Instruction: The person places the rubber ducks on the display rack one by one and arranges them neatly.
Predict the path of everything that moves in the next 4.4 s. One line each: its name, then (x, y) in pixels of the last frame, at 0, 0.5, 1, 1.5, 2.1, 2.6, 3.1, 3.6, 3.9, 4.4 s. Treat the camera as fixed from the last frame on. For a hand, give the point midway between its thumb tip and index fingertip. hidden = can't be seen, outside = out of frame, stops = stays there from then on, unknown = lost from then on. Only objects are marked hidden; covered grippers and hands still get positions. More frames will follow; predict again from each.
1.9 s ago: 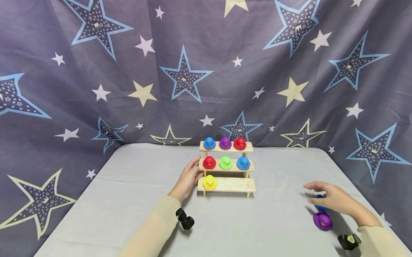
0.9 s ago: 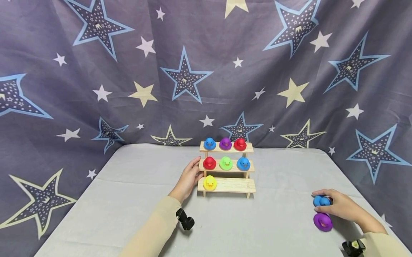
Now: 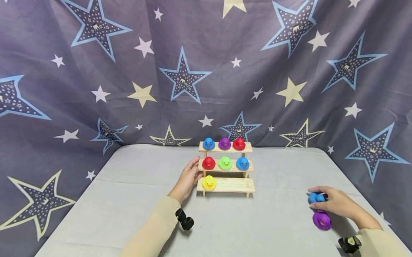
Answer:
blue rubber duck: (317, 198) (305, 193) (289, 191) (265, 189) (242, 188) (231, 184) (228, 183) stops
right hand: (304, 198) (292, 193) (277, 190) (255, 189) (233, 188) (222, 183) (219, 182) stops

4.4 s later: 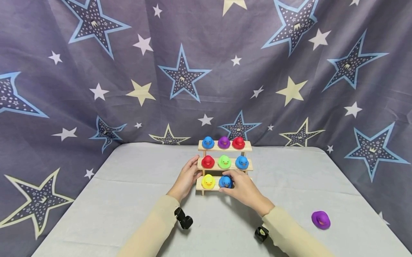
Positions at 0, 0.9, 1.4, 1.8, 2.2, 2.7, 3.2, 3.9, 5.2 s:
purple rubber duck: (321, 220) (321, 220) (321, 220) (321, 220) (321, 220) (321, 220) (321, 220) (321, 219) (312, 213)
right hand: (217, 181) (223, 183) (232, 185) (244, 186) (260, 187) (286, 189) (302, 203) (308, 217) (301, 215)

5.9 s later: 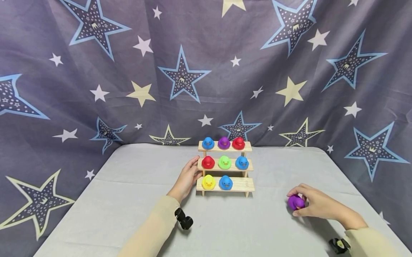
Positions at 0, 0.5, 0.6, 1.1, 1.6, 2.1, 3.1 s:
purple rubber duck: (296, 203) (277, 195) (273, 193) (258, 186) (249, 184) (246, 184) (243, 183)
right hand: (285, 204) (268, 196) (264, 195) (249, 187) (241, 185) (238, 184) (237, 184)

